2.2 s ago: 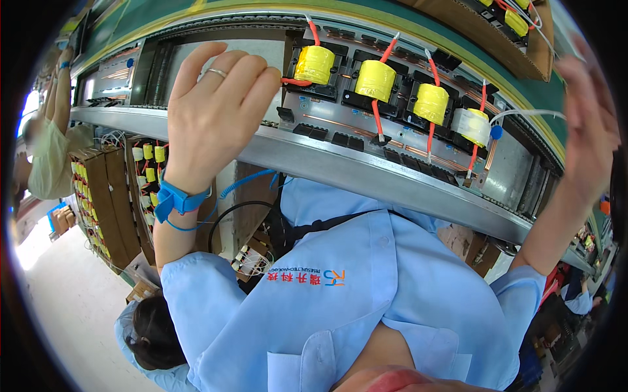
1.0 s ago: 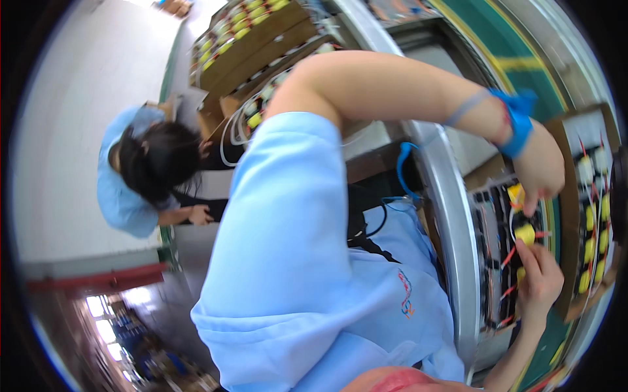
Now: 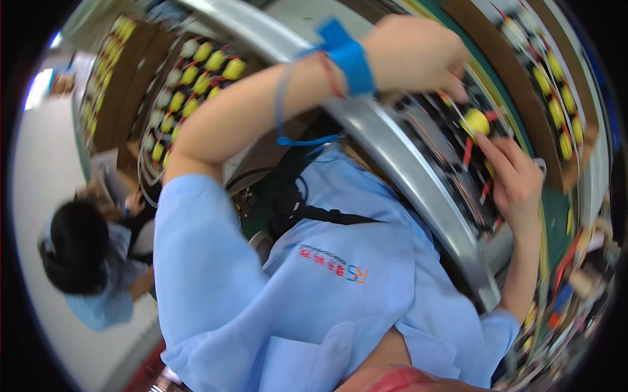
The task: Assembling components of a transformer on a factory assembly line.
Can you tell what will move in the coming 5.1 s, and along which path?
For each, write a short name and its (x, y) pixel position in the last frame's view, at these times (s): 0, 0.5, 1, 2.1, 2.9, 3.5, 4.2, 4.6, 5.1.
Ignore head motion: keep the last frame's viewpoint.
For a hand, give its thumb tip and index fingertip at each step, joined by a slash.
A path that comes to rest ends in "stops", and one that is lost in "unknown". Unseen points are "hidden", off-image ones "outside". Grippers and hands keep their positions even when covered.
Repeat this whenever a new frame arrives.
circuit board with four transformers: (461, 157) (461, 157) (461, 157) (461, 157) (461, 157) (475, 154) (518, 255) (520, 279) (523, 282)
white wire with connector: (463, 122) (481, 152) (483, 164) (479, 159) (498, 202) stops
left hand: (454, 99)/(444, 81) (455, 166)/(476, 147) (483, 139)/(497, 117) (483, 229)/(498, 230) (517, 144)/(535, 106) (480, 97)/(438, 68) (532, 229)/(509, 200) (530, 255)/(515, 231) (523, 256)/(514, 228)
right hand: (498, 167)/(482, 137) (485, 177)/(480, 156) (505, 194)/(504, 175) (507, 234)/(513, 222) (517, 262)/(532, 250) (475, 249)/(478, 234) (478, 258)/(485, 215) (484, 269)/(494, 232) (490, 277)/(502, 240)

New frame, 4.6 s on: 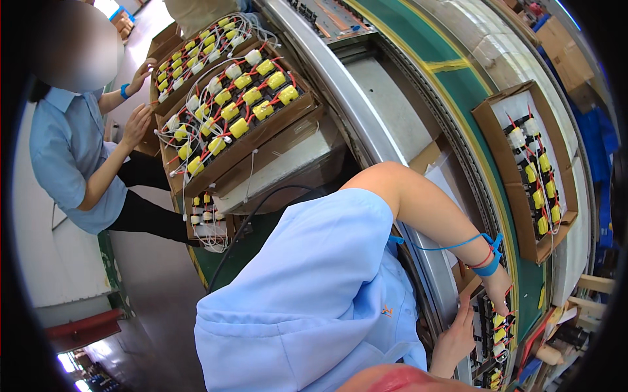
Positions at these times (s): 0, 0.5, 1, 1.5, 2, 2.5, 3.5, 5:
circuit board with four transformers: (491, 338) (494, 341) (495, 348) (497, 353) (531, 338) stops
circuit board with copper strips: (329, 20) (329, 20) (329, 20) (331, 16) (342, 33) (425, 123) (459, 227) (459, 227)
left hand: (502, 317)/(490, 299) (495, 318)/(489, 297) (480, 124)/(480, 120) (346, 22)/(352, 15) (358, 35)/(363, 26) (446, 152)/(461, 142) (511, 219)/(531, 206) (533, 169)/(552, 167)
right hand: (458, 327)/(471, 294) (462, 336)/(478, 303) (468, 347)/(481, 320) (471, 344)/(483, 324) (494, 316)/(509, 300) (512, 296)/(529, 281) outside (539, 191)/(556, 166)

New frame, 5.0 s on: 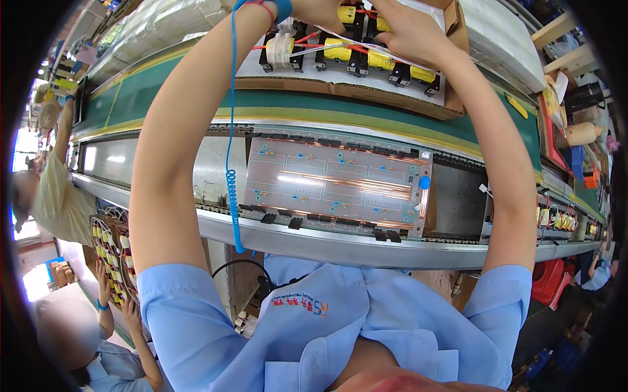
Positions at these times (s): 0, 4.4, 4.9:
yellow transformer marked 294: (344, 15) (307, 189) (310, 181)
yellow transformer with red leads: (383, 23) hidden (500, 153)
left hand: (342, 39)/(363, 5) (313, 200)/(324, 167) (307, 205)/(330, 152)

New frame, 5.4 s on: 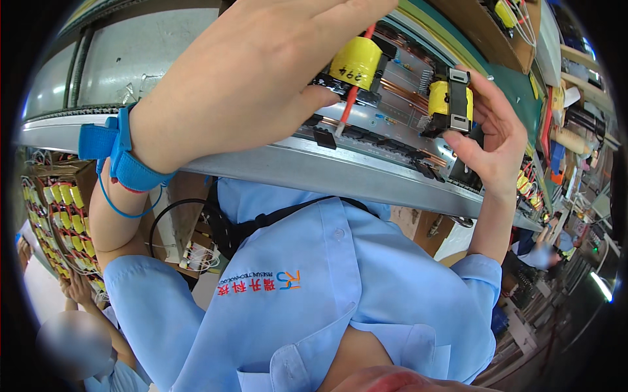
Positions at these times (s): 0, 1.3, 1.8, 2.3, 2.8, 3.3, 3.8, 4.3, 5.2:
yellow transformer marked 294: (355, 65) (363, 66) (382, 97) (375, 88) (368, 79) (361, 71) (357, 57) (349, 65) (349, 65)
yellow transformer with red leads: (450, 102) (439, 92) (442, 99) (445, 98) (438, 98) (413, 93) (414, 86) (414, 94) (414, 94)
left hand: (322, 95)/outside (334, 73)/(374, 20) (313, 79)/(342, 22) (296, 87)/(322, 26) (290, 94)/(313, 29) (309, 96)/(347, 29) (316, 92)/(393, 24) unknown
right hand: (446, 136)/(464, 69) (438, 122)/(449, 57) (441, 134)/(452, 62) (444, 132)/(458, 64) (438, 127)/(445, 59) (412, 119)/(414, 51) (406, 115)/(413, 54) (475, 29)/(483, 3) unknown

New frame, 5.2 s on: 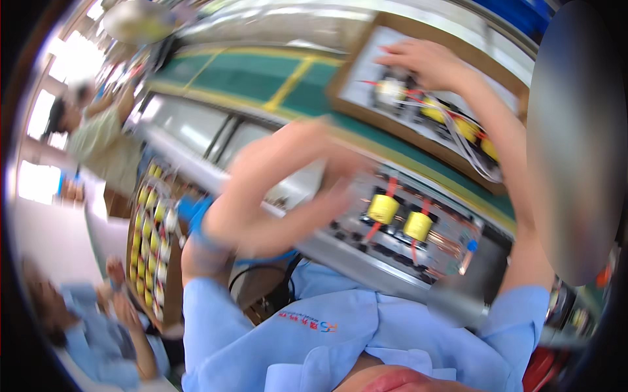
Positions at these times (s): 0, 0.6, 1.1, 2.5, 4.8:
white-taped transformer with white wires: (400, 65) (525, 88) hidden hidden (466, 240)
left hand: (324, 248)/(341, 228) (417, 90)/(421, 66) (462, 91)/(475, 93) (516, 121)/(497, 103) unknown

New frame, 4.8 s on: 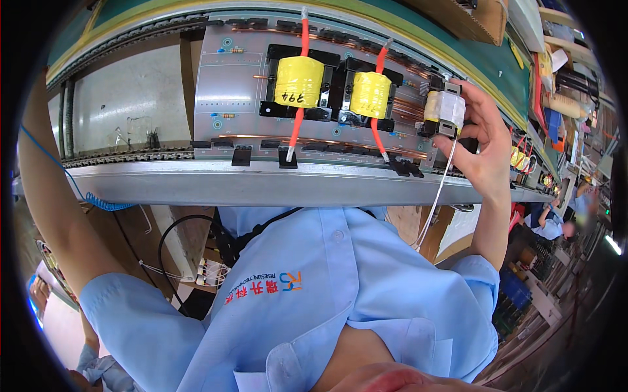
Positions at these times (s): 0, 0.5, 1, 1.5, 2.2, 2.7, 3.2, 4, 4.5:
white-taped transformer with white wires: (444, 109) (435, 112) (416, 105) (415, 103) (417, 104) (414, 106) (412, 107) (423, 101) (429, 99)
yellow transformer with red leads: hidden hidden hidden (164, 66) (176, 68) (185, 69) (211, 69) (223, 85) (232, 94)
right hand: (437, 140)/(452, 83) (438, 142)/(441, 81) (427, 130)/(421, 75) (422, 133)/(421, 80) (430, 125)/(420, 72) (418, 125)/(421, 71) (417, 132)/(418, 78) (432, 126)/(422, 71) (435, 122)/(426, 67)

